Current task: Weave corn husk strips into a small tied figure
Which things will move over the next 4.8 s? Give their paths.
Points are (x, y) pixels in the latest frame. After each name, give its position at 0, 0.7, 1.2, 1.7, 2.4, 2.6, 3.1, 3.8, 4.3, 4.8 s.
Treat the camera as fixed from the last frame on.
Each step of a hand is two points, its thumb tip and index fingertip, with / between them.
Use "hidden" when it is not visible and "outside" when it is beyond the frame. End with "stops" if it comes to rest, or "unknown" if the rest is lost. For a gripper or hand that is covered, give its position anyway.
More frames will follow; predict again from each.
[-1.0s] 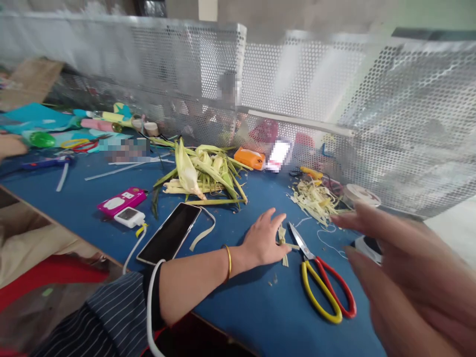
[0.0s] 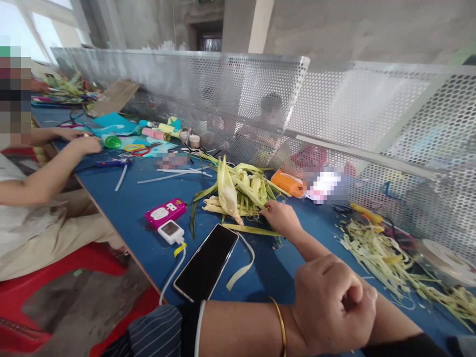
single pale corn husk leaf: hidden (325, 219) (359, 276) (367, 255) (375, 264) (377, 268) (346, 252) (310, 226) (356, 268) (323, 242)
thin curly husk strips: hidden (285, 210) (314, 256) (323, 276) (335, 281) (335, 282) (369, 284) (405, 352) (397, 348) outside
left hand: (367, 293)/(349, 300) (328, 245)/(335, 255) (352, 264)/(360, 286) (380, 299)/(356, 268) (378, 290)/(365, 277) (376, 292)/(367, 279) (358, 268)/(348, 270) (331, 237)/(316, 242) (384, 291)/(363, 291) (337, 251)/(330, 257)
right hand: (264, 208)/(265, 211) (377, 246)/(366, 243) (443, 297)/(410, 279) (373, 282)/(367, 282) (393, 289)/(387, 291) (390, 291)/(379, 283) (401, 299)/(381, 300) (401, 302)/(385, 319) (376, 298)/(364, 281) outside

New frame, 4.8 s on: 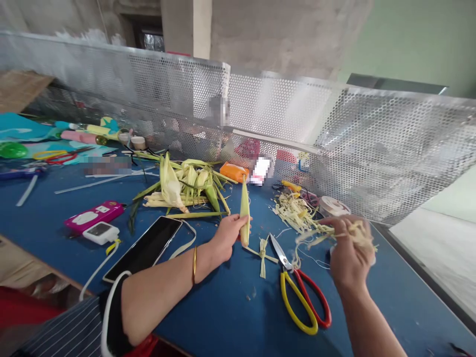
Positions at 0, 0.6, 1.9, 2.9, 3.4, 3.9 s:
single pale corn husk leaf: (245, 211) (274, 229) (257, 220) (276, 227) (275, 231) (278, 224)
left hand: (252, 215)/(251, 221) (276, 235)/(276, 242) (263, 227)/(259, 233) (275, 236)/(264, 238) (277, 244)/(266, 232) (266, 230)/(262, 232)
right hand: (338, 224)/(324, 228) (289, 222)/(283, 226) (303, 220)/(307, 218) (274, 233)/(275, 245) (278, 233)/(277, 241) (281, 230)/(283, 244)

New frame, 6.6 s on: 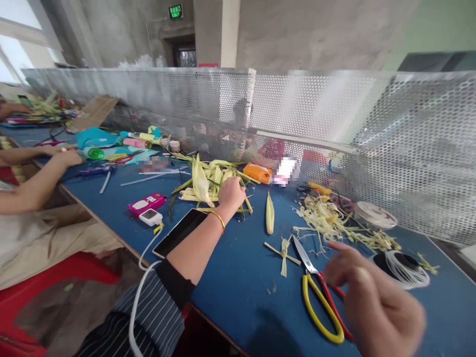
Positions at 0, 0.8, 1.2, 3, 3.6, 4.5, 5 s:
leafy corn husk bundle: (220, 178) (220, 178) (223, 179) (257, 158) (287, 180) (283, 171) (264, 173)
left hand: (241, 187)/(241, 181) (223, 184)/(223, 181) (228, 183)/(224, 181) (266, 138)/(261, 144) (299, 155)/(301, 156) (255, 173)/(252, 176) (255, 175)/(259, 182)

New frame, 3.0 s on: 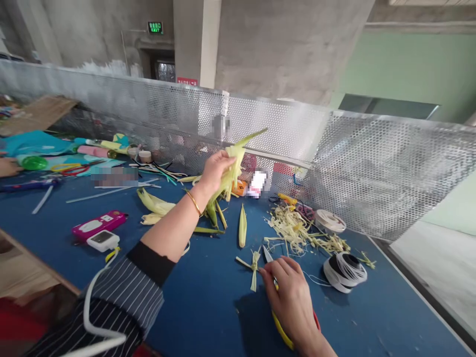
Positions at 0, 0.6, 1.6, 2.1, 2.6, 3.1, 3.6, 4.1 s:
leafy corn husk bundle: (228, 175) (253, 197) (250, 186) (232, 187) (225, 189) (231, 194) stops
left hand: (236, 157)/(231, 161) (259, 175)/(261, 176) (226, 189)/(224, 192) (226, 191)/(231, 197) (225, 192)/(225, 192) (230, 195)/(228, 196) (238, 202)/(234, 200) (241, 202)/(240, 203)
right hand: (264, 269)/(266, 280) (263, 208)/(278, 187) (261, 185)/(258, 191) unknown

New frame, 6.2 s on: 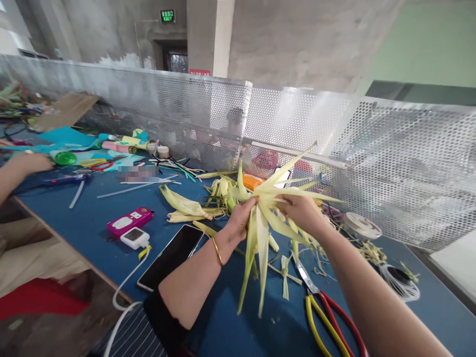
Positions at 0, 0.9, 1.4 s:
leafy corn husk bundle: (262, 204) (259, 184) (237, 182)
left hand: (260, 196)/(261, 203) (256, 191)/(253, 186) unknown
right hand: (278, 202)/(274, 207) (287, 169)/(277, 169) (257, 199)/(248, 193)

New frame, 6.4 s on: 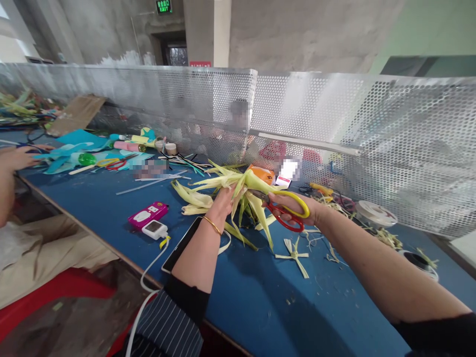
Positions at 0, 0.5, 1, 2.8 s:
scissors with red and yellow handles: (281, 206) (278, 209) (279, 208) (284, 217)
right hand: (265, 193)/(266, 207) (262, 195)/(262, 209) (263, 192)/(260, 207) (274, 206)/(267, 216)

